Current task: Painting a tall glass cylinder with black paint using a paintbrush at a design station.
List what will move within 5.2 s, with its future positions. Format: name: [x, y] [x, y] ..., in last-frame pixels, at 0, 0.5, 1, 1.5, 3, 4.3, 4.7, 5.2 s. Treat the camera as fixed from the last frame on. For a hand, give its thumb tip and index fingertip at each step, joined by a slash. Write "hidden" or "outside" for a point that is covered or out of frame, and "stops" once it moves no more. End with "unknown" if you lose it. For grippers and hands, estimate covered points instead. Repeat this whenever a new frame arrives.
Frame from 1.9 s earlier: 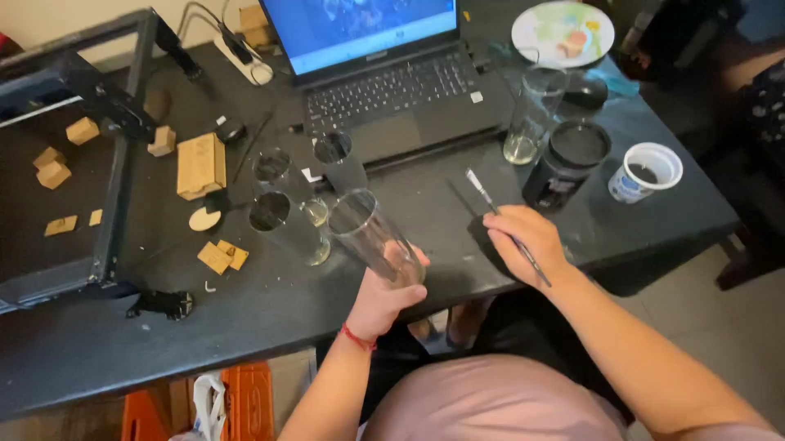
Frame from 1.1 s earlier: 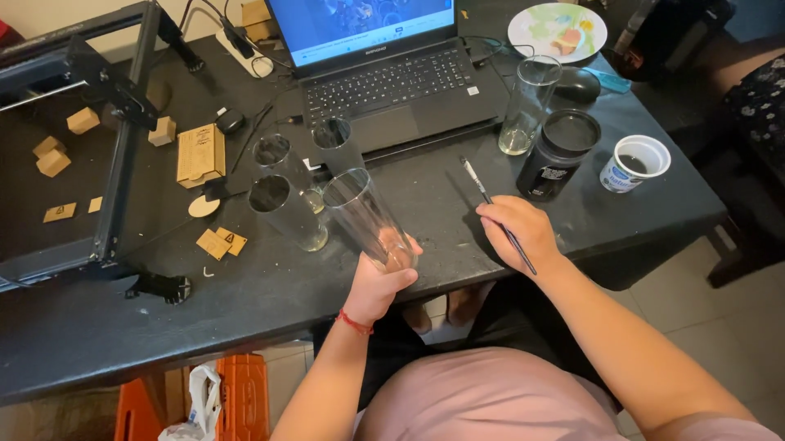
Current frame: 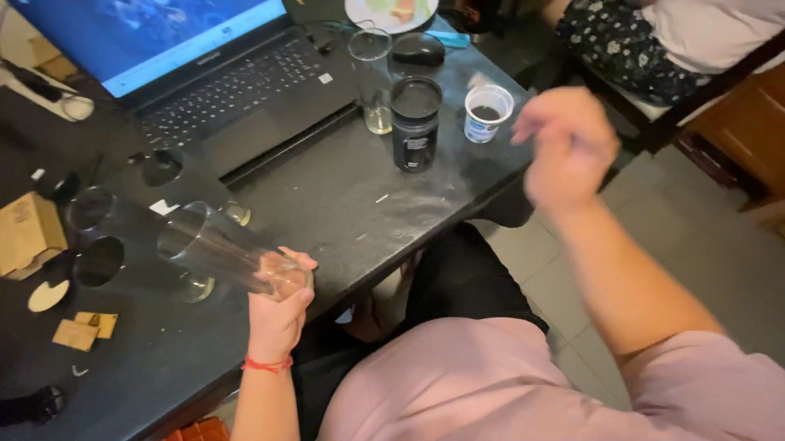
tall glass cylinder: [233, 252] [244, 248] [249, 246] [253, 253] [260, 251] [260, 240] [275, 239] [329, 155]
black-handled paintbrush: [525, 113] [473, 112] [435, 144] [368, 203] [422, 61] [508, 63] [483, 42] [413, 69]
round black jar lid: [416, 97] [416, 97] [406, 132] [356, 211] stops
left hand: [317, 289]/[294, 269] [317, 290]/[299, 266] [289, 307]/[291, 291] [304, 315]/[297, 293] [308, 302]/[299, 269] [308, 290]/[303, 280] [320, 289]/[324, 279] [388, 215]/[378, 198]
right hand: [547, 133]/[516, 129] [424, 119]/[461, 87] [385, 168]/[418, 136] [358, 236]/[362, 206] [419, 80]/[427, 84] [532, 43]/[520, 54] [470, 52]/[462, 61] [422, 87]/[421, 92]

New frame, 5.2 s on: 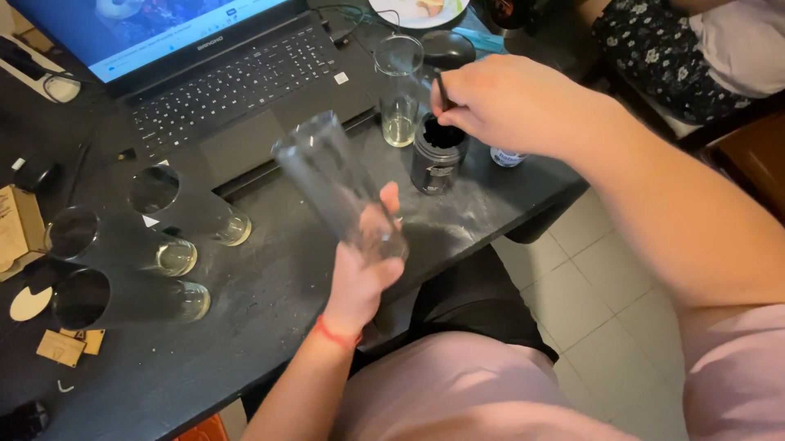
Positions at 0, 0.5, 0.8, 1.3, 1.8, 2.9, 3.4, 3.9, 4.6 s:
tall glass cylinder: [340, 190] [382, 143] [381, 142] [363, 165] [375, 218] [360, 314] [373, 328] [381, 325] [373, 308]
black-handled paintbrush: [443, 96] [456, 78] [461, 85] [522, 80] [569, 136] [592, 350] [597, 387] [598, 439] [580, 390]
left hand: [402, 263]/[392, 243] [433, 212]/[427, 192] [430, 212]/[427, 195] [419, 233]/[422, 210] [414, 299]/[425, 268] [379, 436]/[392, 402] outside/[411, 427] outside/[375, 434] [407, 413]/[346, 417]
right hand: [451, 118]/[449, 122] [443, 103]/[451, 120] [442, 100]/[455, 121] [524, 62]/[522, 79] [615, 112]/[583, 130] [626, 386]/[581, 338] [626, 415]/[574, 369] [595, 440]/[555, 401] [575, 425]/[536, 370]

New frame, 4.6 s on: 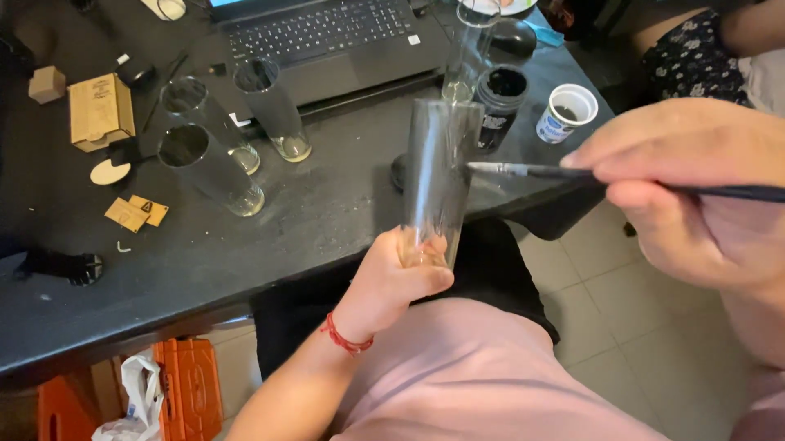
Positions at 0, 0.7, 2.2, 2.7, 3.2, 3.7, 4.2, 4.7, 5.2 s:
tall glass cylinder: [438, 184] [454, 219] [465, 235] [465, 225] [465, 223] [480, 232] [472, 227] [463, 219] [454, 215]
black-handled paintbrush: [626, 180] [693, 149] [741, 172] [720, 237] [683, 261] [697, 237] [733, 233] [740, 213] [712, 266]
left hand: [447, 280]/[396, 270] [439, 319]/[430, 298] [448, 341]/[436, 321] [457, 328]/[436, 313] [457, 325]/[439, 311] [466, 339]/[448, 317] [467, 329]/[451, 309] [453, 326]/[443, 303] [448, 313]/[412, 289]
right hand: [619, 198]/[589, 182] outside/[741, 126] outside [783, 257]/[729, 222] [718, 282]/[739, 280] [763, 256]/[741, 256] outside outside/[767, 224] [723, 268]/[684, 236]

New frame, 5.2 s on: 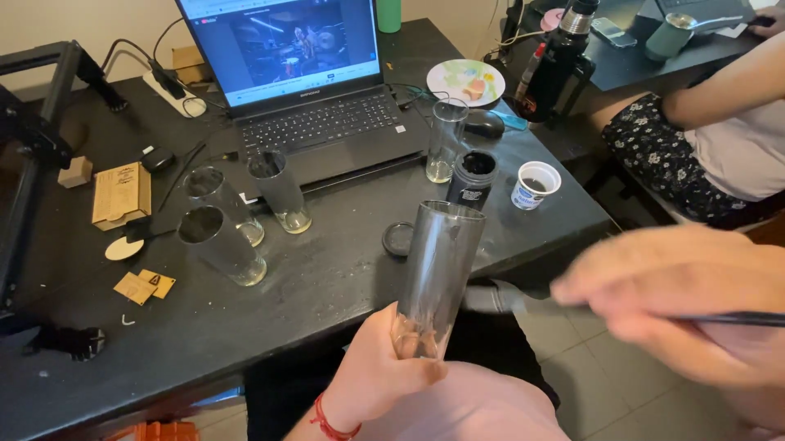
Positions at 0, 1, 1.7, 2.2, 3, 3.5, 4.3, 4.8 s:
tall glass cylinder: [437, 277] [426, 268] [432, 271] [394, 281] [279, 281] [310, 203] [287, 155] [304, 155]
black-handled paintbrush: [632, 310] [598, 287] [598, 301] [677, 122] [413, 255] [400, 247] hidden hidden
left hand: [437, 370]/[403, 348] [430, 352]/[392, 346] [435, 363]/[404, 347] [406, 383]/[412, 354] [396, 329]/[361, 298] [378, 288]/[324, 233] [348, 260]/[292, 224] [353, 248]/[294, 237]
right hand: [640, 311]/[608, 287] [624, 297]/[597, 280] [571, 309]/[553, 293] [713, 256]/[692, 272] [404, 329]/[401, 288] [359, 306]/[381, 262] [344, 241]/[337, 204] [349, 224]/[325, 188]

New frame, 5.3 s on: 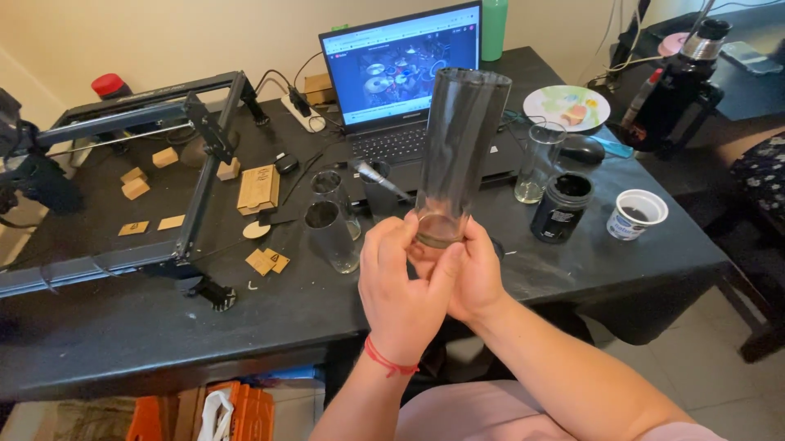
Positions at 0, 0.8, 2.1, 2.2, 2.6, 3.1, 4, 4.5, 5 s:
tall glass cylinder: [459, 157] [478, 163] [394, 226] [390, 230] [382, 230] [368, 226] [413, 225] [421, 227] [426, 232]
black-handled paintbrush: [390, 186] [399, 210] [480, 291] [482, 292] [467, 288] [560, 242] [563, 322] [564, 253] [561, 256]
left hand: [458, 246]/[416, 222] [467, 245]/[434, 242] [440, 297]/[421, 289] [441, 299]/[420, 284] [439, 292]/[392, 242] [416, 288]/[400, 257] [436, 289]/[424, 278] [443, 291]/[429, 282] [448, 294]/[423, 292]
right hand: [457, 214]/[420, 212] [458, 213]/[425, 213] [471, 269]/[425, 251] [471, 267]/[422, 252] [446, 266]/[417, 251] [574, 263]/[551, 230] [536, 316]/[523, 307] [533, 260]/[519, 251] [532, 263]/[518, 257]

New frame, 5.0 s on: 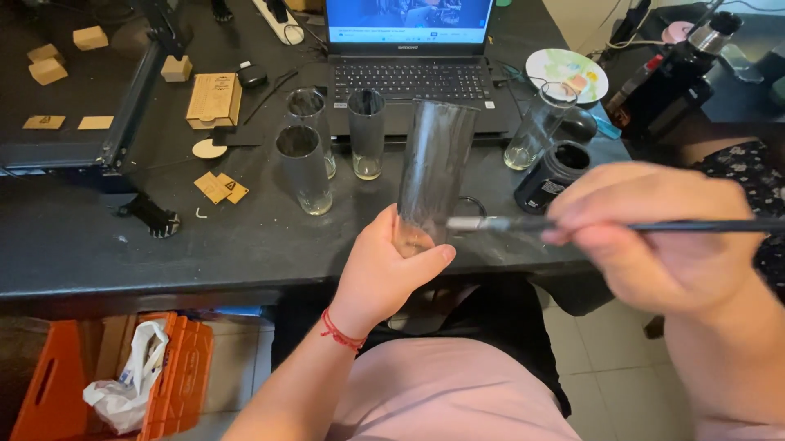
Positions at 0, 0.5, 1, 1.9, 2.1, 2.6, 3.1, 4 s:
tall glass cylinder: [433, 178] [448, 184] [454, 184] [463, 192] [464, 197] [463, 199] [476, 213] [476, 218]
black-handled paintbrush: [619, 225] [637, 238] [642, 255] [704, 208] [750, 165] [744, 123] [737, 108] outside
left hand: [447, 251]/[417, 244] [447, 268]/[442, 255] [454, 265]/[440, 250] [459, 254]/[421, 214] [460, 258]/[431, 227] [456, 259]/[425, 221] [466, 281]/[446, 264] [460, 280]/[432, 234]
right hand: [582, 229]/[561, 220] [646, 240]/[618, 230] [655, 263]/[625, 246] [672, 201]/[649, 197] [781, 156]/[742, 146] [768, 113]/[735, 109] [742, 114]/[722, 103] [769, 76]/[778, 58]

